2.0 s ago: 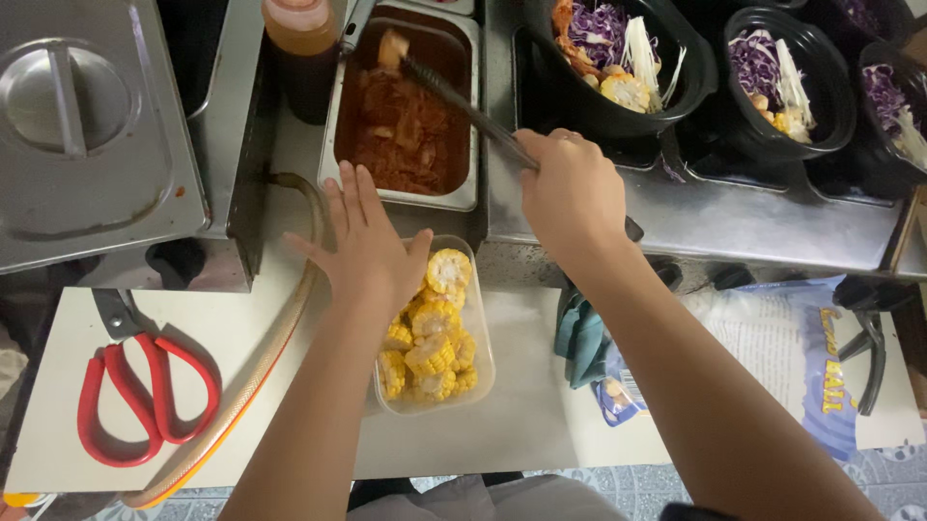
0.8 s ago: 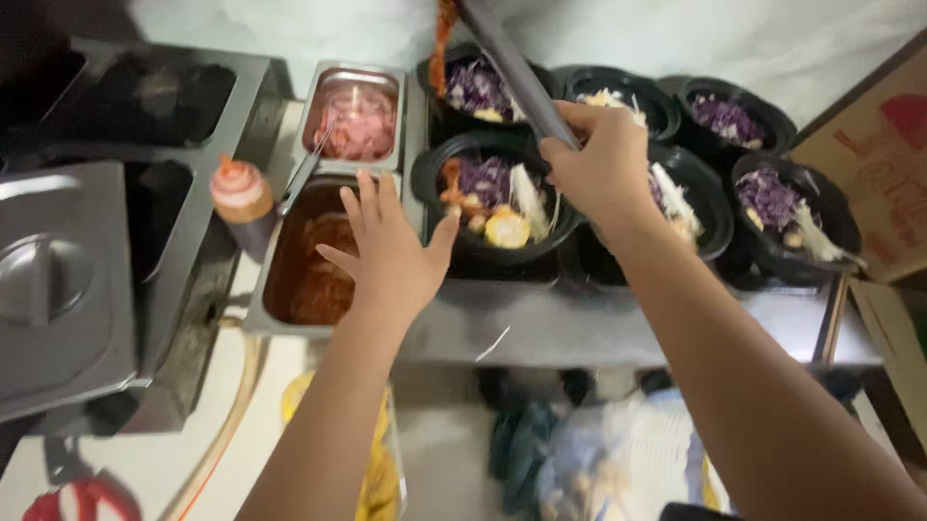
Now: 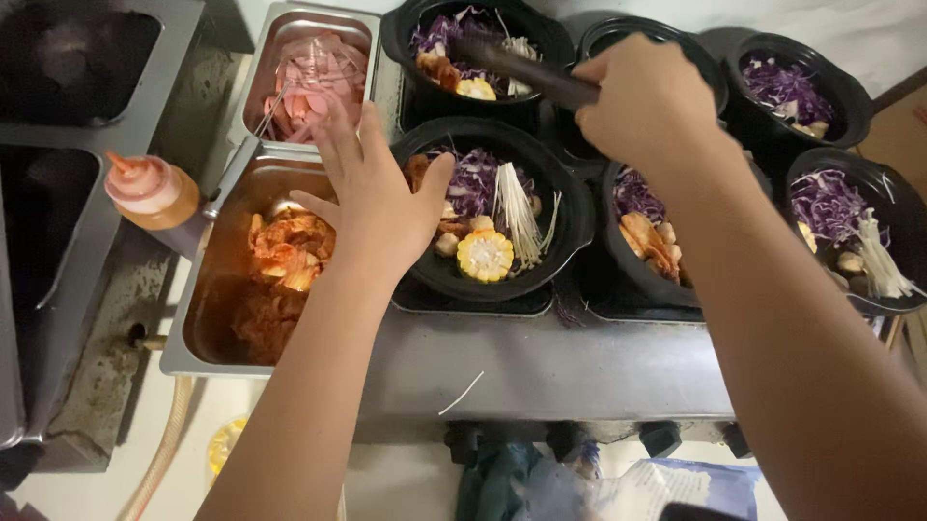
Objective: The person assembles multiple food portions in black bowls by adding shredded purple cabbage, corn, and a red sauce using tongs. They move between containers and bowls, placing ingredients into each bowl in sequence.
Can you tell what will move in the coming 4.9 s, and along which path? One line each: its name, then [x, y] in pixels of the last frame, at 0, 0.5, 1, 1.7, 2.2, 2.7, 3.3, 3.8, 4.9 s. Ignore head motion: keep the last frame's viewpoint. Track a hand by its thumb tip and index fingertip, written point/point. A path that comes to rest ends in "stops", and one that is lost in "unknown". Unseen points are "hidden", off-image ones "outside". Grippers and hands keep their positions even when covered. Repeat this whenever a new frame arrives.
metal tongs: [568, 91] [542, 77] [345, 231] [361, 272] [361, 276] [550, 168] [736, 117] [718, 101] [278, 299]
piece of kimchi: hidden hidden hidden hidden [248, 204] [444, 128] [630, 56] [613, 62] [613, 62]
left hand: [448, 163]/[369, 104] [362, 199]/[262, 153] [326, 339]/[202, 300] [319, 384]/[228, 310] [315, 369]/[227, 305] [404, 255]/[308, 174] [644, 225]/[581, 135] [634, 196]/[570, 108] [277, 345]/[166, 292]
right hand: [595, 114]/[576, 77] [560, 107]/[551, 70] [381, 238]/[378, 216] [390, 289]/[392, 275] [377, 310]/[371, 278] [547, 196]/[543, 174] [749, 143]/[744, 113] [727, 131]/[728, 91] [292, 328]/[279, 266]

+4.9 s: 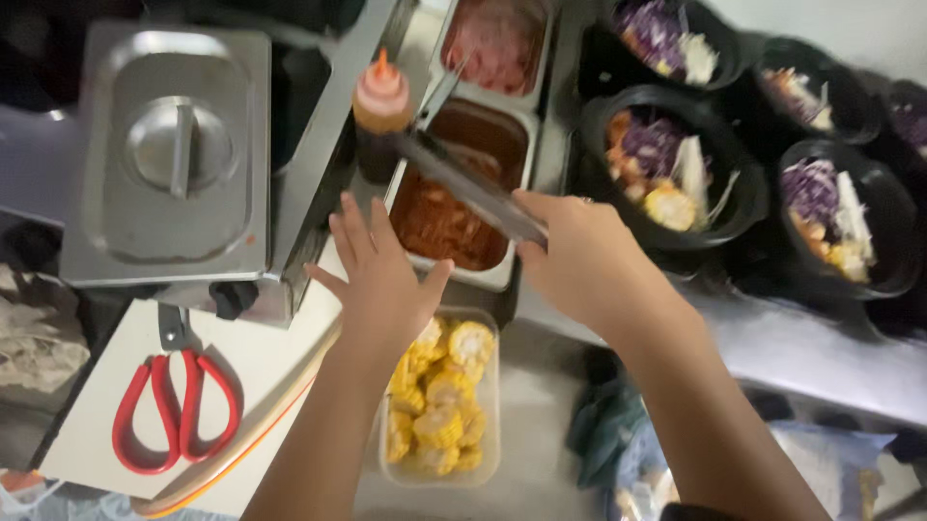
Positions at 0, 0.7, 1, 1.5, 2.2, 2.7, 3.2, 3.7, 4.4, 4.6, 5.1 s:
metal tongs: [510, 217] [496, 224] [509, 220] [524, 248] [530, 285] [533, 274] [533, 292] [532, 286] [542, 269] [548, 268] [718, 190]
piece of kimchi: hidden hidden hidden hidden hidden hidden hidden hidden [450, 172] [453, 168] [627, 5]
left hand: [448, 267]/[370, 200] [476, 303]/[411, 217] [475, 304]/[419, 218] [475, 305]/[415, 216] [453, 286]/[393, 199] [464, 301]/[402, 221] [471, 305]/[409, 234] [497, 313]/[430, 249] [500, 292]/[428, 246] [505, 283]/[430, 238] [649, 185]/[577, 110]
right hand: [522, 242]/[513, 190] [518, 256]/[520, 244] [524, 257]/[525, 241] [522, 261]/[520, 241] [531, 298]/[529, 276] [545, 305]/[543, 263] [546, 319]/[538, 282] [549, 315]/[543, 281] [557, 303]/[551, 263] [563, 304]/[558, 263] [721, 228]/[727, 174]

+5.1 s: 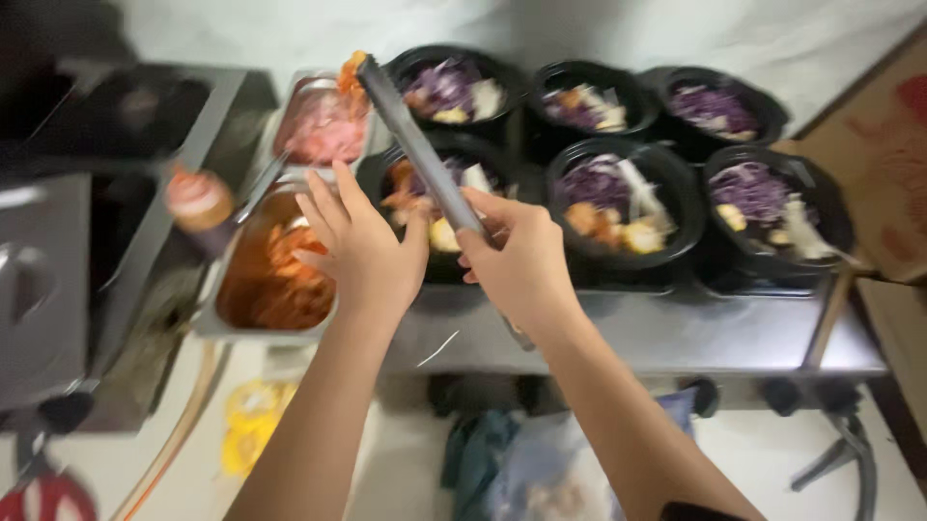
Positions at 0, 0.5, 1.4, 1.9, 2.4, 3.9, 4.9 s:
metal tongs: [452, 203] [657, 122] [533, 142] [348, 279] [330, 265] [359, 283] [322, 271]
piece of kimchi: [350, 78] [584, 50] [551, 98] stops
left hand: [424, 213]/[336, 167] [601, 171]/[534, 109] [514, 180]/[449, 121] [319, 320]/[228, 292] [333, 349]/[253, 285] [326, 356]/[257, 288] [319, 356]/[252, 290]
right hand: [462, 234]/[460, 188] [667, 142]/[663, 108] [554, 168]/[544, 133] [375, 293]/[379, 286] [344, 281]/[356, 274] [370, 299]/[361, 277] [327, 287]/[337, 270]

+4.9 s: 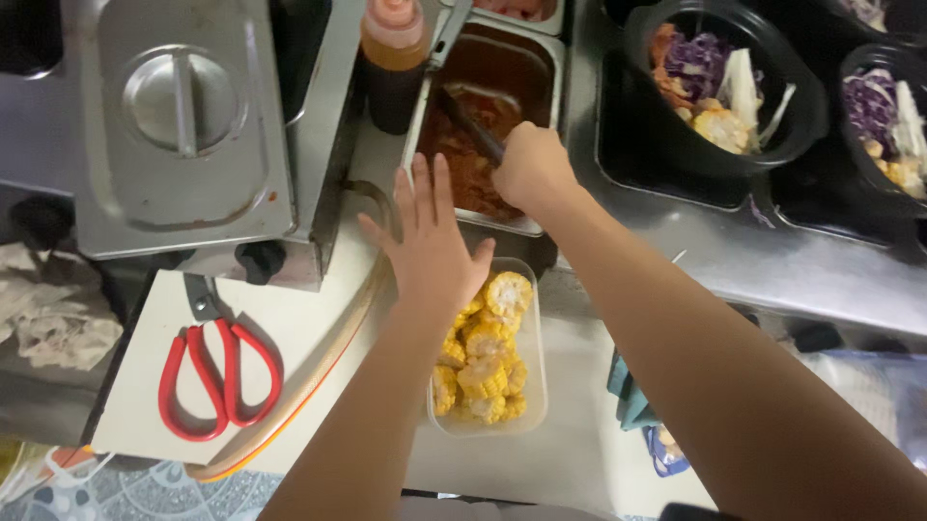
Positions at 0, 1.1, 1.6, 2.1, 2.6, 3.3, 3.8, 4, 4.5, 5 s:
metal tongs: [494, 151] [564, 180] [549, 180] [550, 174] [548, 173] [583, 198] [681, 160] [826, 153] outside outside
piece of kimchi: hidden hidden hidden hidden hidden [479, 104] [540, 15] outside outside outside
left hand: [489, 248]/[435, 160] [477, 244]/[422, 156] [478, 250]/[426, 158] [486, 260]/[433, 165] [488, 259]/[433, 164] [498, 246]/[429, 164] [594, 218]/[510, 137] [692, 204]/[628, 104] outside outside
right hand: [499, 171]/[509, 153] [571, 178]/[558, 187] [571, 203]/[548, 177] [574, 197]/[556, 187] [577, 191]/[555, 179] [593, 215]/[582, 183] [691, 196]/[684, 149] [835, 188]/[827, 137] outside outside

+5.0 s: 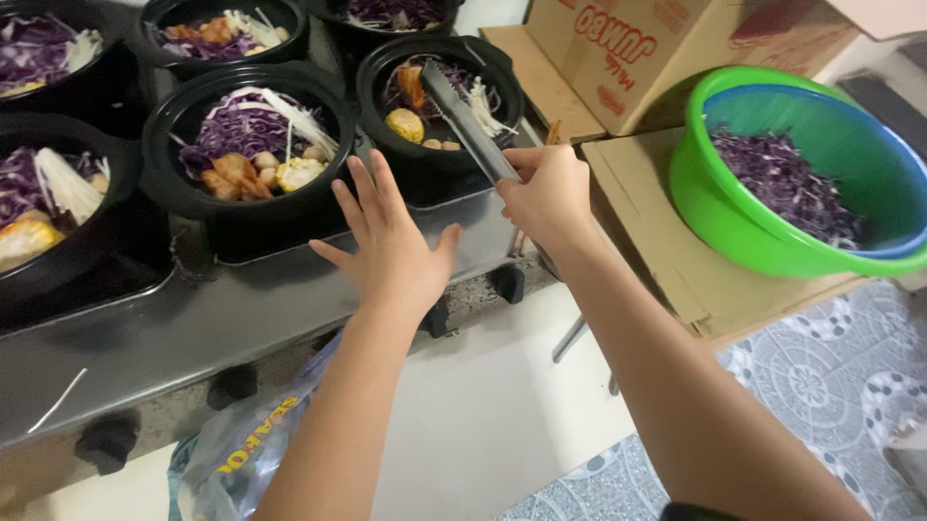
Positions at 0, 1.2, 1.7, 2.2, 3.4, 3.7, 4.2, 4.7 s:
metal tongs: [495, 165] outside outside outside [90, 154] [432, 126] [491, 133] [494, 121]
piece of kimchi: hidden hidden hidden hidden outside [322, 42] [405, 87] [396, 85]
left hand: [455, 235]/[370, 153] outside outside outside [86, 235]/outside [327, 202]/[194, 108] [406, 218]/[309, 140] [395, 220]/[295, 146]
right hand: [503, 185]/[499, 160] outside outside outside [101, 176]/[90, 123] [435, 144]/[424, 106] [502, 152]/[492, 122] [503, 142]/[501, 110]

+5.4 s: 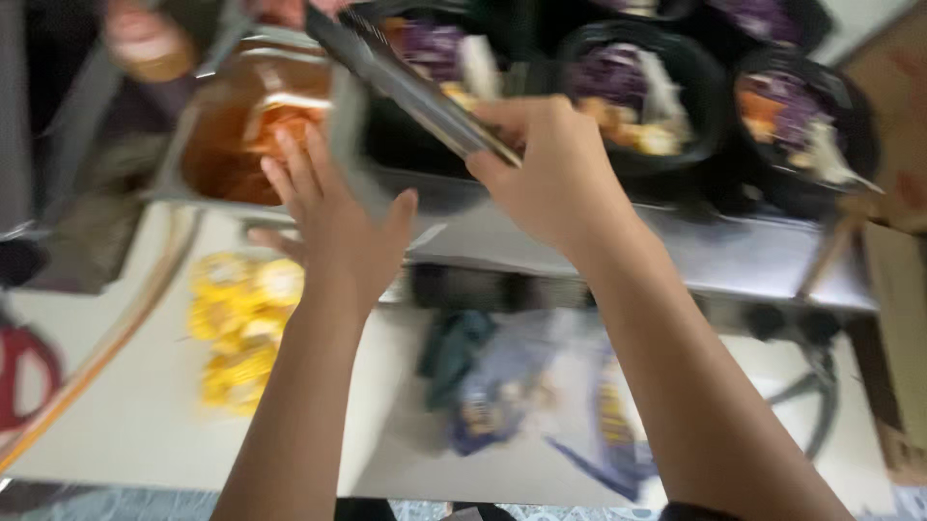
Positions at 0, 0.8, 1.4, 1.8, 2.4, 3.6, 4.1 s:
metal tongs: [452, 127] [298, 195] [302, 153] [318, 154] [310, 154] [332, 172] [326, 169]
left hand: [412, 201]/[302, 128] [282, 255]/[200, 190] [281, 265]/[208, 192] [277, 267]/[207, 190] [273, 268]/[209, 190] stops
right hand: [479, 165]/[478, 120] [311, 202]/[307, 179] [306, 165]/[301, 134] [328, 174]/[327, 139] [335, 185]/[335, 161] [348, 185]/[331, 171] [347, 184]/[327, 172]

